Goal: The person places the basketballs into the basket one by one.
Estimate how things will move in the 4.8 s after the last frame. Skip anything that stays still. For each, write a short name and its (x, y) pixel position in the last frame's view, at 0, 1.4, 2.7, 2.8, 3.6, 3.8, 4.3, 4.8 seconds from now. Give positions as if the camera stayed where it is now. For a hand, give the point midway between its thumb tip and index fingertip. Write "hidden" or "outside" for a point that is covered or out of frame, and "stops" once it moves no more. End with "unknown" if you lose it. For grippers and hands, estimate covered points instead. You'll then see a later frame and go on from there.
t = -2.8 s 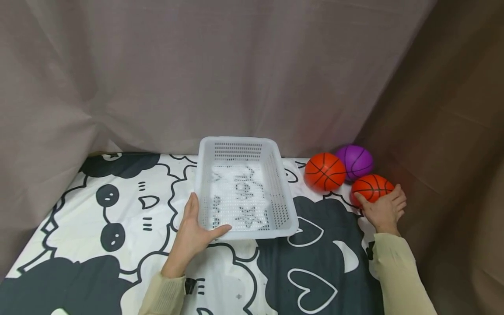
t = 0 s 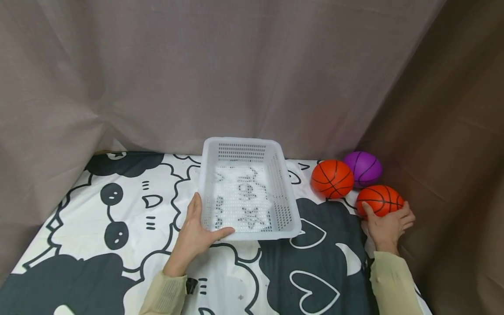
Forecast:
orange basketball: (380, 202) (377, 195) (369, 191) (368, 191) (352, 187) (347, 185) (324, 185) (303, 189)
right hand: (394, 201) (393, 195) (384, 190) (384, 190) (366, 185) (361, 184) (338, 185) (318, 189)

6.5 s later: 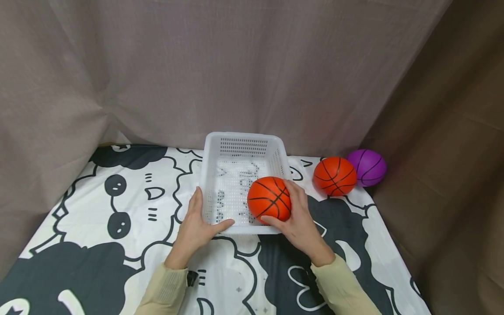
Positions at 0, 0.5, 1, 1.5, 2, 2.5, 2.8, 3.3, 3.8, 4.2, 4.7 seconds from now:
orange basketball: (269, 200) (265, 202) (262, 203) (260, 203) (258, 203) (256, 204) (256, 205) (264, 206) stops
right hand: (280, 198) (275, 200) (272, 200) (270, 201) (267, 200) (264, 201) (265, 197) (299, 177) (344, 168) (353, 171) (355, 173)

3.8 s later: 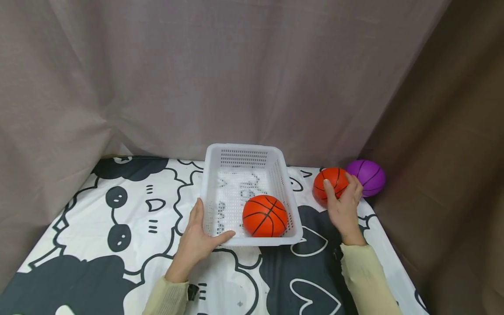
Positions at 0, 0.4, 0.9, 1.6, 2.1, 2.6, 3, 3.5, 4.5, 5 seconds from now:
right hand: (344, 177) (353, 181) (355, 182) (356, 182) (353, 181) (351, 182) (349, 182) unknown

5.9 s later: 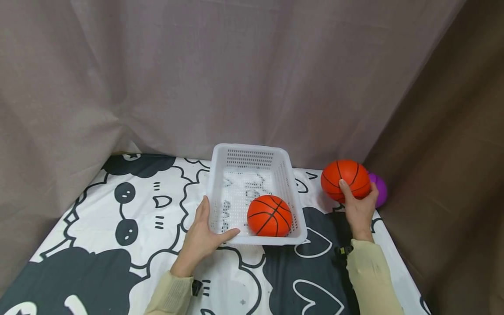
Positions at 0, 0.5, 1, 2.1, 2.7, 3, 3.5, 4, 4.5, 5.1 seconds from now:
orange basketball: (346, 181) (343, 175) (333, 175) (303, 173) (278, 175) (265, 181) (247, 190) (240, 199) (237, 203) (263, 170)
right hand: (365, 180) (364, 176) (354, 175) (322, 175) (297, 177) (282, 182) (263, 190) (254, 198) (249, 201) (277, 186)

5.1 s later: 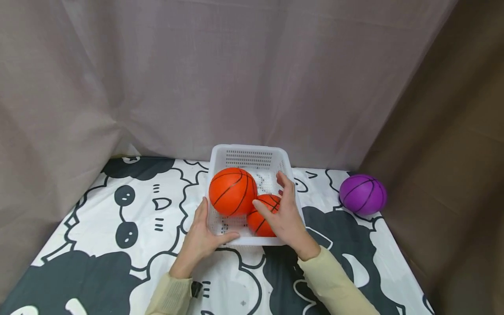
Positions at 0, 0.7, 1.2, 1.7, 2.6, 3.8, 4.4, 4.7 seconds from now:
right hand: (274, 186) (334, 175) (367, 174) (380, 178) (381, 189) (375, 191) (379, 195) (380, 196)

